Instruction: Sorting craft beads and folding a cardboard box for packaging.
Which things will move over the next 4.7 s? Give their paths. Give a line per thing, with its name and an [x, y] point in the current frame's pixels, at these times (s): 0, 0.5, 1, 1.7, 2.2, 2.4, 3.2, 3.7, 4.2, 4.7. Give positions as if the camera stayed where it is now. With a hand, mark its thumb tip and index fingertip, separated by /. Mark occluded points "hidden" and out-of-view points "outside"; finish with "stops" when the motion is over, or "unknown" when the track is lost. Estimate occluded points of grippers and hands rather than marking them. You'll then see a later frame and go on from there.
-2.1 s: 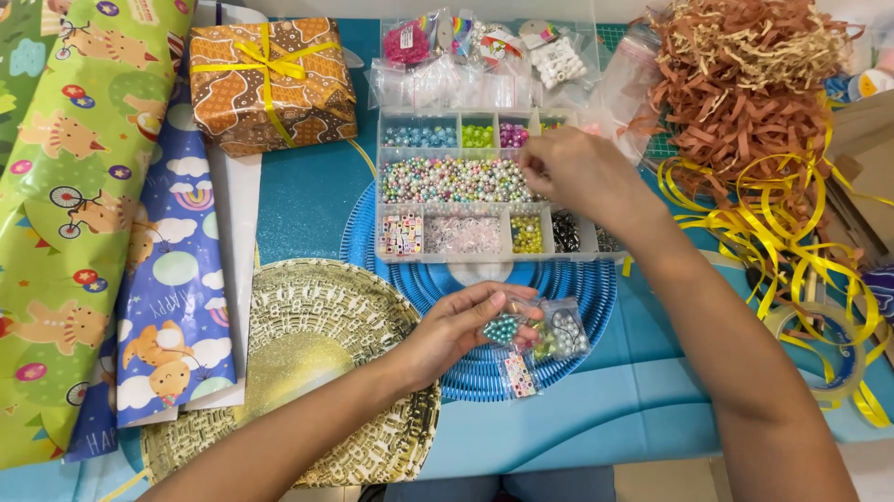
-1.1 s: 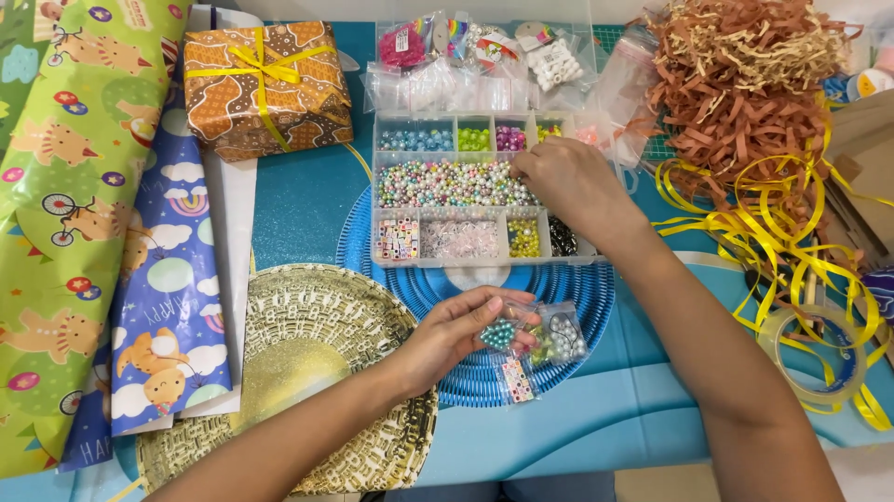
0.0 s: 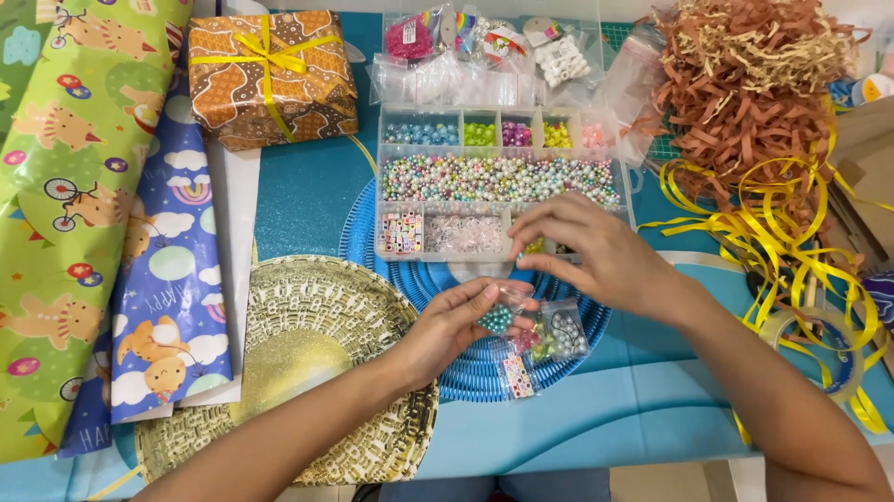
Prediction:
small clear bag of teal beads: [497, 317] [500, 319] [509, 303] [509, 308] [506, 307] [504, 309] [509, 321] stops
left hand: [495, 287]/[528, 288] [495, 288]/[525, 295] [522, 320]/[539, 296] [523, 328]/[540, 299] [522, 329]/[536, 299] [520, 326]/[536, 299] [497, 289]/[533, 298] stops
right hand: [520, 258]/[517, 250] [527, 290]/[515, 293] [521, 287]/[526, 287] [521, 287]/[520, 287] [520, 291]/[516, 286] [522, 291]/[511, 297] [525, 295]/[520, 297] [521, 298]/[519, 290] [518, 295]/[517, 294] [560, 186]/[556, 178]

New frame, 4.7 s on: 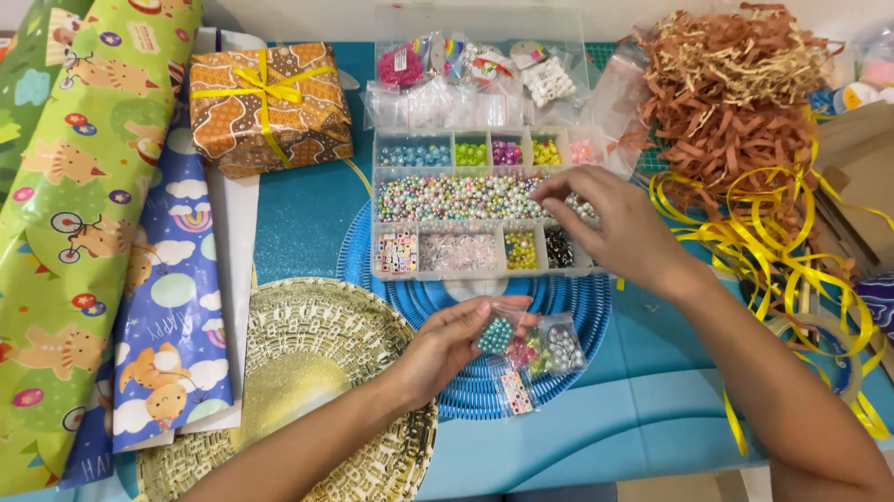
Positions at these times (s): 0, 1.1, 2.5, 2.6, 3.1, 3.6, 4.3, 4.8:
left hand: [486, 303]/[525, 302] [487, 304]/[525, 306] [489, 307]/[523, 303] [489, 307]/[525, 303] [493, 309]/[525, 309] [485, 304]/[518, 307] [513, 348]/[536, 317] [519, 349]/[540, 330]
right hand: [545, 202]/[540, 194] [435, 213]/[428, 210] [512, 259]/[502, 249] [527, 280]/[513, 270] [525, 302]/[510, 293] [519, 305]/[509, 295] [515, 303]/[519, 298] [513, 318]/[507, 317]

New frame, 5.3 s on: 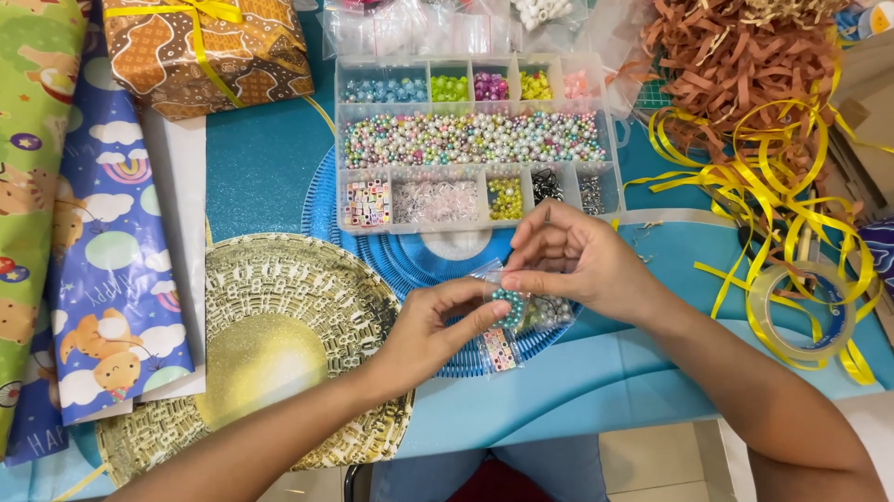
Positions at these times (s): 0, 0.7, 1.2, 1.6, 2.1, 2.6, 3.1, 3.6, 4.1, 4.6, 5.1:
purple and blue patterned gift box: [880, 254] [880, 254] [880, 254] [880, 254] outside outside outside [859, 149] [826, 169] stops
unfolded brown cardboard box: [866, 106] [866, 106] [866, 106] [866, 106] [866, 106] [866, 106] [866, 106] [866, 106] outside outside outside
left hand: [504, 307]/[517, 304] [429, 256]/[448, 248] [437, 260]/[438, 257] [454, 269]/[459, 266] [452, 273]/[457, 267] [457, 280]/[460, 274] [455, 278]/[458, 272] [450, 279]/[448, 270] [442, 281]/[441, 274] [447, 284]/[448, 277] [488, 320]/[497, 315]
right hand: [508, 284]/[513, 247] [504, 278]/[505, 260] [574, 266]/[562, 257] outside outside outside outside [782, 222]/outside outside outside outside

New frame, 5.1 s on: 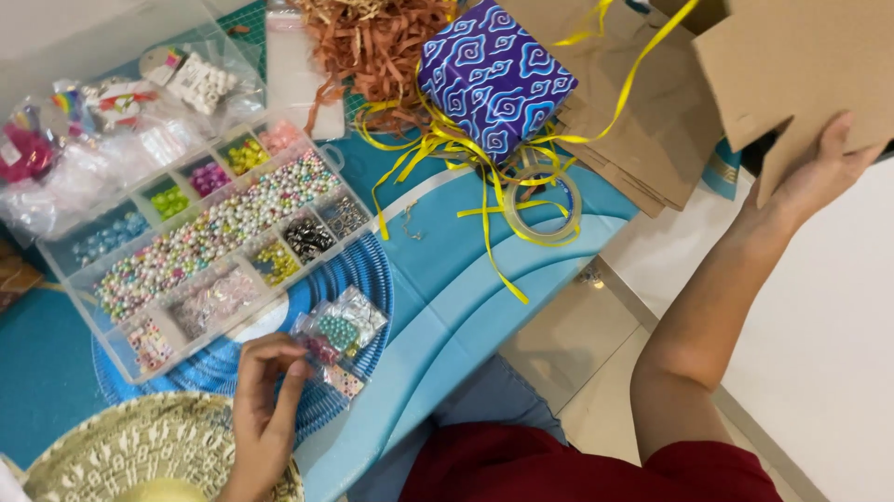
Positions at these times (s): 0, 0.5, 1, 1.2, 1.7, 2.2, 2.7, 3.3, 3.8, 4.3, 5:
small clear bag of teal beads: [337, 330] [337, 330] [350, 313] [322, 362] hidden hidden hidden hidden hidden hidden hidden
unfolded brown cardboard box: [810, 63] [564, 113] [608, 142] [458, 173] [187, 500] [260, 459] [223, 469] [235, 453] [219, 457] [216, 452] [219, 444]
pile of small bags of assorted beads: [334, 349] [334, 349] [337, 335] [307, 387] hidden hidden hidden hidden hidden hidden hidden
left hand: [294, 363]/[302, 353] [302, 439]/[326, 395] [389, 407]/[351, 339] [380, 501]/[376, 376] outside outside [407, 481]/[371, 420] [441, 476]/[392, 398] [441, 475]/[384, 392] [438, 454]/[389, 381] [421, 452]/[385, 384]
right hand: [847, 113]/[882, 101] [667, 151]/[661, 113] [680, 186]/[677, 153] [555, 214]/[594, 160] [422, 328]/[415, 273] [406, 362]/[403, 318] [447, 478]/[406, 420] [469, 400]/[420, 402] [411, 359]/[412, 307] [423, 408]/[399, 368] [416, 455]/[405, 376]

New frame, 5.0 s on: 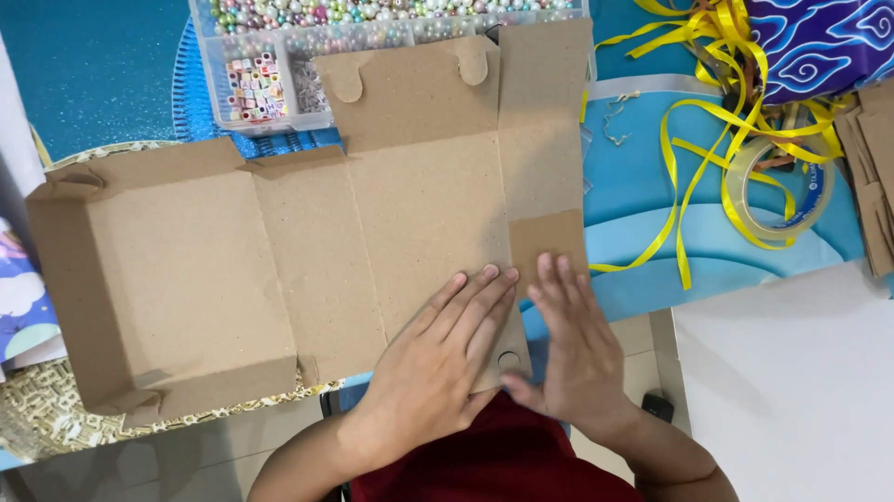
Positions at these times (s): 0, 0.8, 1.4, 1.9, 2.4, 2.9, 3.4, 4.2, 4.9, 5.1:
unfolded brown cardboard box: [328, 254] [348, 247] [351, 236] [355, 228] [351, 241] [377, 247] [384, 245] [377, 260] stops
left hand: [509, 380]/[513, 287] [403, 373]/[407, 320] [403, 298]/[389, 257] [384, 267]/[382, 279] [473, 355]/[412, 262] [433, 344]/[434, 285] [361, 358]/[319, 335] [336, 401]/[318, 372] [253, 366]/[191, 378] [264, 392]/[265, 367]
right hand: [504, 381]/[532, 290] [541, 316]/[525, 298] [515, 283]/[521, 247] [517, 291]/[494, 261] [442, 421]/[448, 300] [485, 364]/[481, 297] [486, 375]/[488, 300] [411, 396]/[405, 341] [415, 374]/[409, 336] [399, 389]/[395, 339]

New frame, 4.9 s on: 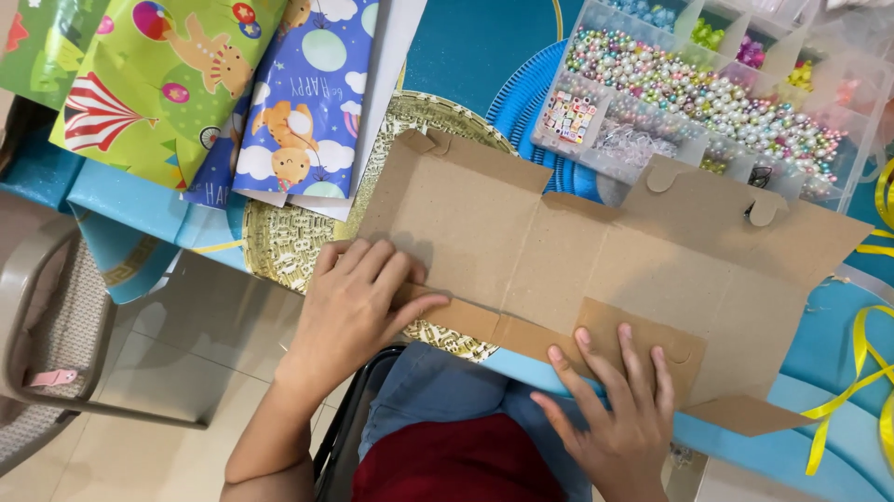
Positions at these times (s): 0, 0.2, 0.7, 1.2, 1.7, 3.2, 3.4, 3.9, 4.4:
left hand: [451, 300]/[405, 280] [459, 323]/[466, 305] [439, 351]/[427, 296] [385, 285]/[320, 248] [378, 275]/[383, 252] [413, 258]/[392, 157] [381, 276]/[376, 203] [476, 333]/[440, 215] [437, 157]/[446, 154]
right hand: [533, 387]/[555, 353] [512, 391]/[549, 347] [472, 386]/[487, 331] [472, 385]/[485, 330] [474, 387]/[486, 329] [476, 375]/[484, 330] stops

